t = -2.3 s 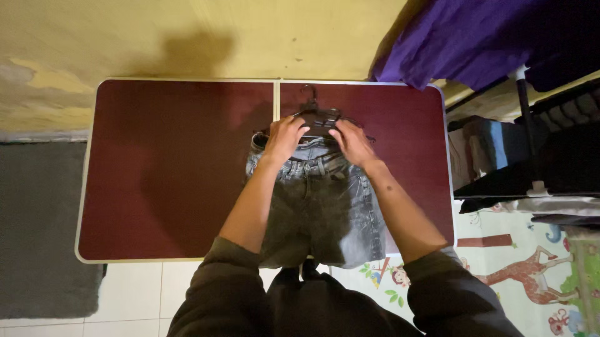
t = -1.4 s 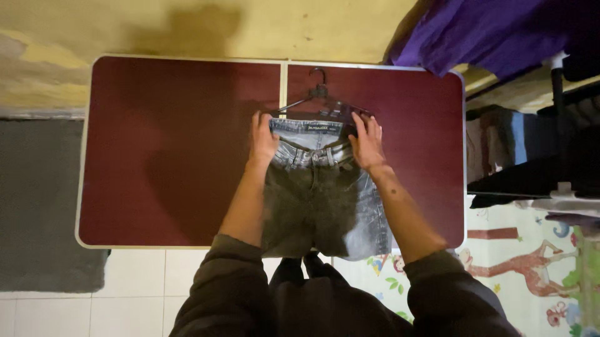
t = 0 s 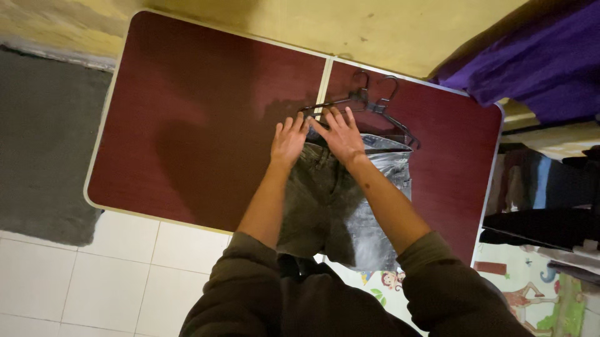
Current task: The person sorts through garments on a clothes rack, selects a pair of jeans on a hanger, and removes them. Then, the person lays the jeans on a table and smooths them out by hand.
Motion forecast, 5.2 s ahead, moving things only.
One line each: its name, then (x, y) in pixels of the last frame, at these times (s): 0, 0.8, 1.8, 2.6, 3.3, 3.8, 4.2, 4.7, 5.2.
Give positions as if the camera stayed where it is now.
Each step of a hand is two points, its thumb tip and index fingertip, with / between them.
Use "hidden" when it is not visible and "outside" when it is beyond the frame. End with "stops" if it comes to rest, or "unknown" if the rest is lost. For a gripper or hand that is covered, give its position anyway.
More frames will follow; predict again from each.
faded grey jeans: (339, 204) (340, 201) (333, 198) (334, 186) (347, 182) (336, 187) stops
black plastic hanger: (373, 117) (378, 119) (382, 118) (357, 101) (386, 106) (378, 113) (378, 122) (377, 131) (348, 130)
left hand: (299, 134)/(305, 120) (301, 130)/(303, 120) (309, 114)/(313, 109) (276, 101)/(281, 99) (295, 109)/(291, 97) (299, 131)/(283, 104) (303, 122)/(297, 102) (306, 120)/(303, 111) (287, 133)/(289, 132)
right hand: (335, 134)/(311, 117) (330, 132)/(318, 117) (334, 129)/(320, 113) (386, 153)/(373, 121) (393, 147)/(409, 118) (389, 154)/(402, 125) (385, 160)/(398, 133) (387, 160)/(399, 131) (379, 165)/(407, 142)

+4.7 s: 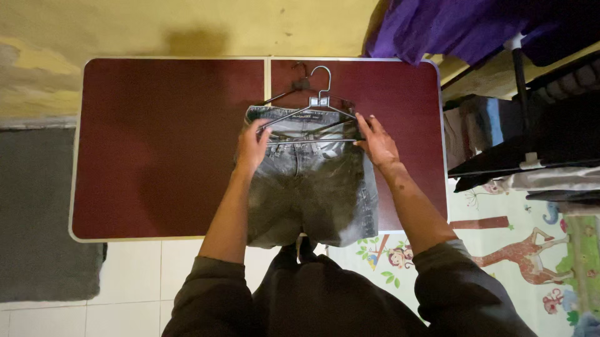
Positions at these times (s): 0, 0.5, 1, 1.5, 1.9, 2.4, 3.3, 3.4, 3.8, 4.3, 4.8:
faded grey jeans: (307, 183) (307, 183) (307, 183) (307, 183) (307, 183) (307, 183) (307, 183) (307, 183) (307, 183) (306, 168) (300, 160)
black plastic hanger: (314, 119) (298, 126) (258, 148) (214, 143) (182, 139) (182, 132) (197, 129) (199, 155) stops
left hand: (267, 128)/(263, 120) (256, 145)/(258, 143) (228, 173)/(228, 170) (226, 174)/(228, 172) (223, 177)/(225, 175) (239, 171)/(223, 174) (267, 167)/(240, 162) (271, 162)/(245, 154) (276, 147)/(248, 130) (273, 144)/(256, 130) (267, 136)/(256, 125)
right hand: (357, 144)/(358, 113) (350, 151)/(370, 121) (325, 159)/(334, 131) (275, 119)/(261, 101) (250, 111)/(246, 102) (254, 108)/(250, 102) (259, 123)/(247, 102) (266, 125)/(256, 103) (342, 129)/(351, 104) (354, 139)/(375, 116) (347, 134)/(355, 129)

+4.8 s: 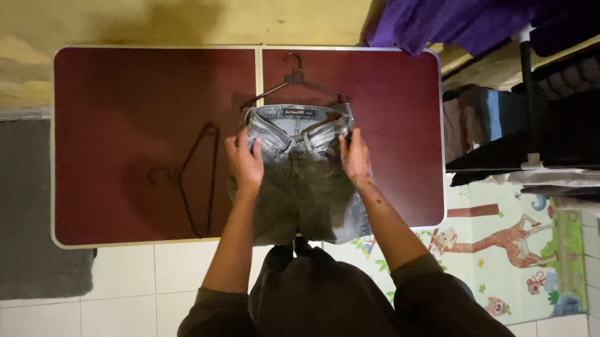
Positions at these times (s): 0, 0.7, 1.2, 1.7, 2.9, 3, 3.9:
faded grey jeans: (300, 176) (293, 177) (277, 179) (282, 180) (285, 159) (284, 159) (232, 186)
left hand: (258, 141)/(246, 128) (277, 138)/(266, 125) (288, 150)/(281, 135) (276, 146)/(285, 131) (299, 142)/(288, 118) (299, 141)/(289, 117) (292, 136)/(282, 114)
right hand: (341, 136)/(349, 131) (322, 142)/(330, 131) (294, 147)/(299, 137) (289, 140)/(293, 131) (292, 128)/(295, 120) (292, 128)/(294, 120) (287, 124)/(289, 115)

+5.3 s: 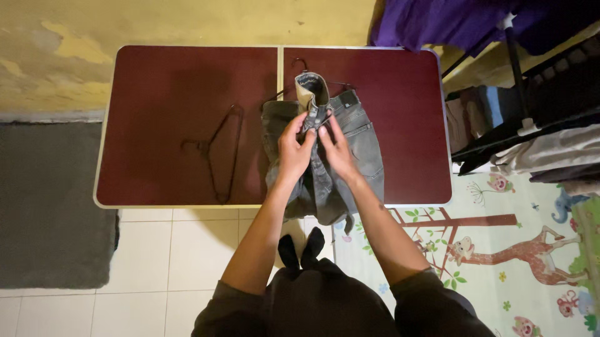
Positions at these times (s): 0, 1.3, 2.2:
faded grey jeans: (316, 154) (279, 167) (284, 165)
left hand: (312, 130)/(307, 113) (291, 167)/(287, 143) (322, 204)/(326, 195)
right hand: (323, 131)/(329, 113) (292, 189)/(296, 168) (329, 207)/(335, 203)

